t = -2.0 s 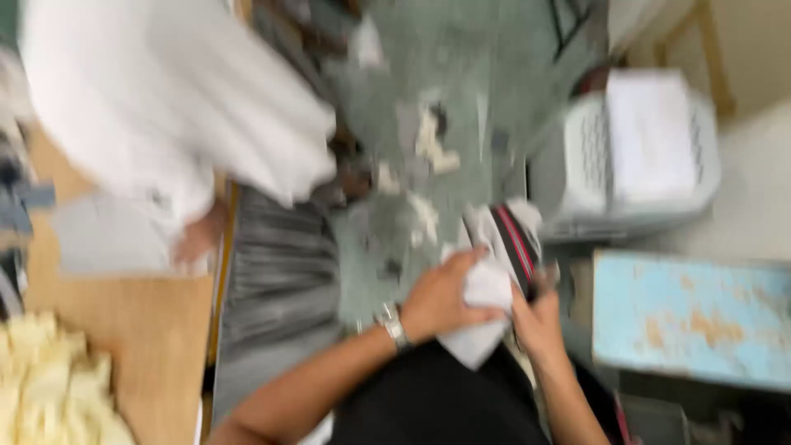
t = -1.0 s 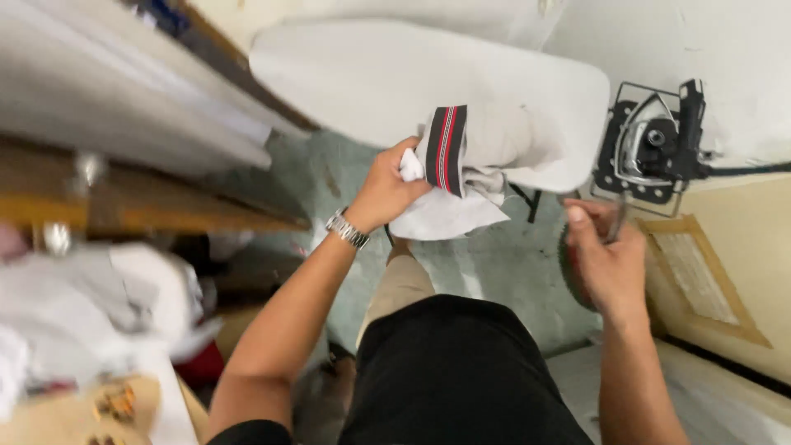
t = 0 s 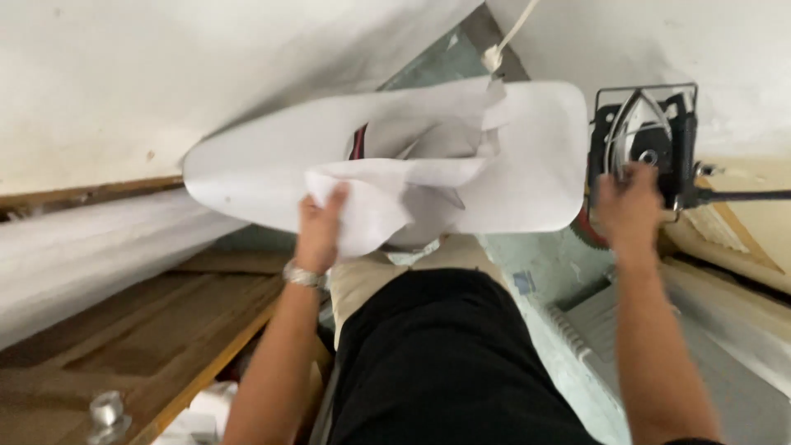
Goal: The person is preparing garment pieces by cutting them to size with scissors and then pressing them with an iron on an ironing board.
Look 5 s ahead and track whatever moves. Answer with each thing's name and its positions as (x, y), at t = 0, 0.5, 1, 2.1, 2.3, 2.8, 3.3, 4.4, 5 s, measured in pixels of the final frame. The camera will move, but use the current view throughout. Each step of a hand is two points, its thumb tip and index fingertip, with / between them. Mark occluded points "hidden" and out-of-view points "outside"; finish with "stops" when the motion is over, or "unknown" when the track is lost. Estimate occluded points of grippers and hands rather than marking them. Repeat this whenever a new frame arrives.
grey garment with striped waistband: (426, 148) (349, 161) (351, 170) (304, 177) (314, 191) (326, 159) (317, 161) (328, 168) (328, 168)
white interfacing piece: (361, 204) (327, 206) (276, 156) (331, 277) (157, 252) (166, 250) hidden (441, 245) (453, 221)
large metal tailor scissors: (620, 167) (535, 140) (549, 164) stops
left hand: (344, 186)/(346, 200) (314, 194)/(309, 182) (253, 143)/(248, 142) (313, 300)/(332, 289) (154, 261)/(166, 251) (174, 277)/(176, 267) (378, 250)/(386, 209) (433, 244)/(395, 190) (396, 222)/(398, 217)
right hand: (605, 178)/(626, 169) (540, 160)/(547, 139) (399, 198)/(398, 191) (376, 289)/(370, 222) (417, 209)/(429, 210) (437, 212)/(424, 186) (418, 150)/(429, 123) (453, 230)/(456, 234) (504, 208)/(510, 214)

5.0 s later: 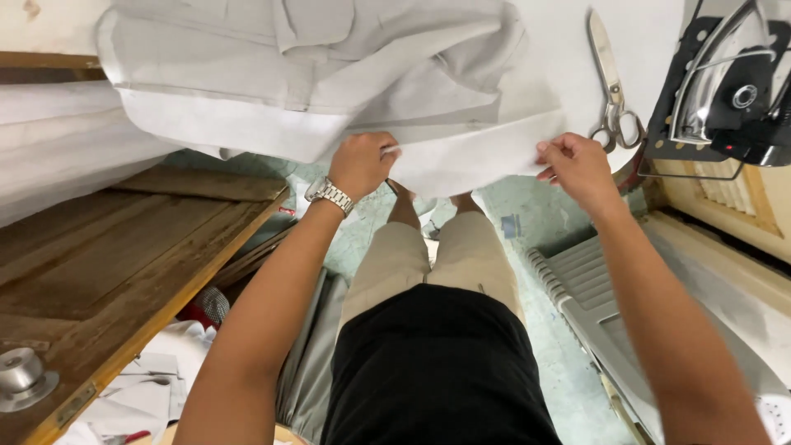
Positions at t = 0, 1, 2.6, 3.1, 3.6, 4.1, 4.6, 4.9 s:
white interfacing piece: (470, 157) (520, 231) (527, 124) (555, 106) (553, 111) (553, 114) (543, 114) (550, 139)
large metal tailor scissors: (613, 93) (613, 93) (613, 93) (608, 141) (564, 188) (572, 172) (576, 140) (611, 82)
left hand: (396, 152)/(399, 146) (497, 208)/(494, 213) (503, 147)/(523, 125) (543, 128)/(561, 90) (543, 133)/(556, 96) (546, 139)/(556, 104) (544, 149)/(558, 116) (526, 133)/(551, 110)
right hand: (539, 146)/(543, 154) (508, 185)/(508, 190) (562, 123)/(553, 103) (587, 197)/(601, 203) (538, 235)/(560, 236) (545, 215)/(572, 223) (553, 181)/(577, 187) (598, 131)/(616, 127)

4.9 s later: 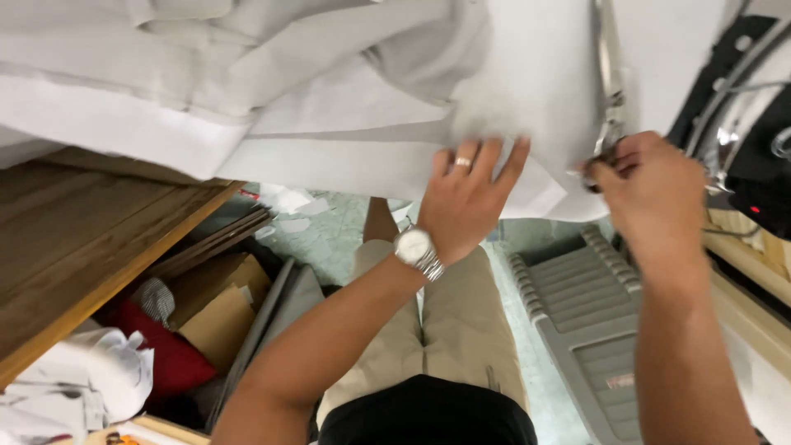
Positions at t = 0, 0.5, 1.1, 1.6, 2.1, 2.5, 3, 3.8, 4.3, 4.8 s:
white interfacing piece: (519, 179) (459, 193) (423, 163) (437, 163) (429, 164) (428, 161) (420, 160) (416, 158) (413, 158) (420, 151)
large metal tailor scissors: (612, 105) (622, 74) stops
left hand: (490, 166)/(523, 140) (425, 183)/(425, 171) (381, 161)/(368, 126) (440, 208)/(422, 149) (428, 198)/(406, 138) (426, 201)/(404, 142) (419, 201)/(391, 140) (414, 193)/(401, 145) (397, 182)/(385, 139) (409, 182)/(401, 136)
right hand: (587, 166)/(611, 161) (475, 181)/(490, 140) (458, 118)/(471, 86) (460, 126)/(465, 111) (445, 142)/(449, 107) (455, 144)/(461, 119) (439, 126)/(439, 92) (415, 172)/(426, 139) (433, 173)/(440, 141) (436, 173)/(440, 135)

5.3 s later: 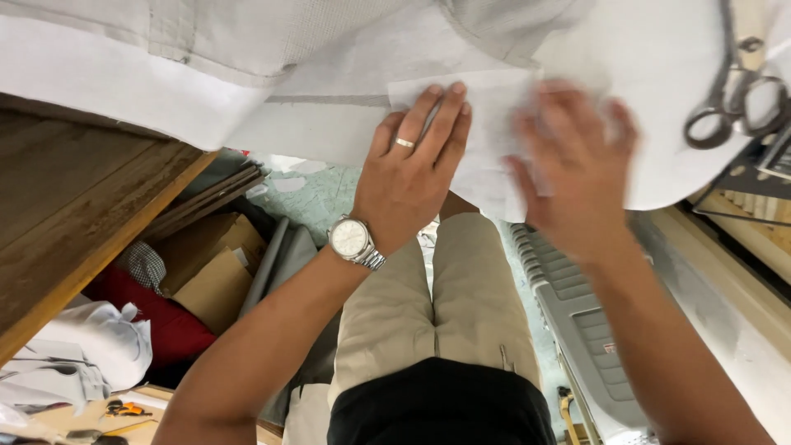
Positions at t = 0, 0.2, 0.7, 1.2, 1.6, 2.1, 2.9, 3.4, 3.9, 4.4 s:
white interfacing piece: (482, 138) (490, 141) (494, 141) (488, 137) (482, 148) (460, 148) (425, 121) (421, 117) (426, 115) (429, 114)
large metal tailor scissors: (746, 52) (746, 52) (746, 52) (716, 53) (603, 208) (390, 278) (275, 146) (279, 106) (289, 102) (314, 99)
left hand: (443, 139)/(464, 109) (450, 130)/(468, 101) (435, 140)/(494, 102) (436, 133)/(493, 98) (444, 105)/(472, 89) (439, 79)/(475, 85) (453, 87)/(460, 83) (393, 89)/(477, 81) (393, 79)/(477, 81) (392, 75)/(478, 79)

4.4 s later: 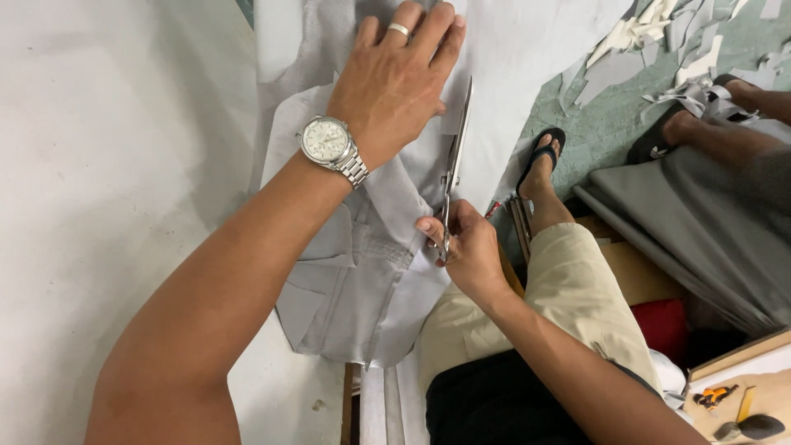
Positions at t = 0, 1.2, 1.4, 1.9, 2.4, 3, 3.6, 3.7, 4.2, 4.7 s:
white interfacing piece: (480, 74) (471, 50) (475, 47) (490, 39) (493, 20) (476, 7) (472, 14) (461, 21) (459, 40) (463, 35)
large metal tailor scissors: (450, 177) (471, 117) (488, 96) (610, 34) outside outside outside stops
left hand: (441, 106)/(453, 23) (440, 84)/(445, 50) (447, 66)/(449, 47) (448, 73)/(452, 45) (461, 75)/(467, 26) (468, 70)/(470, 21) (453, 68)/(452, 44) (451, 70)/(448, 46) (495, 75)/(453, 60) (473, 76)/(449, 58)
right hand: (421, 221)/(453, 238) (440, 167)/(468, 188) (464, 152)/(498, 171) (637, 113)/(664, 99) (633, 61)/(671, 7) (637, 5)/outside outside outside/(459, 3) (478, 4)/(458, 13) outside/(465, 13)

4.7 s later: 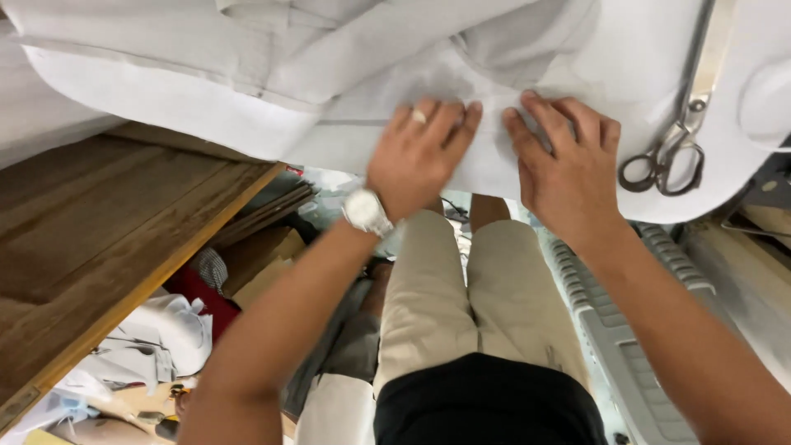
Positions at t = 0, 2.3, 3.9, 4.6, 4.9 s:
black and chrome steam iron: hidden hidden outside outside (634, 191)
left hand: (460, 133)/(476, 108) (460, 115)/(455, 116) (490, 170)/(485, 116) (486, 173)/(467, 127) (480, 170)/(464, 124)

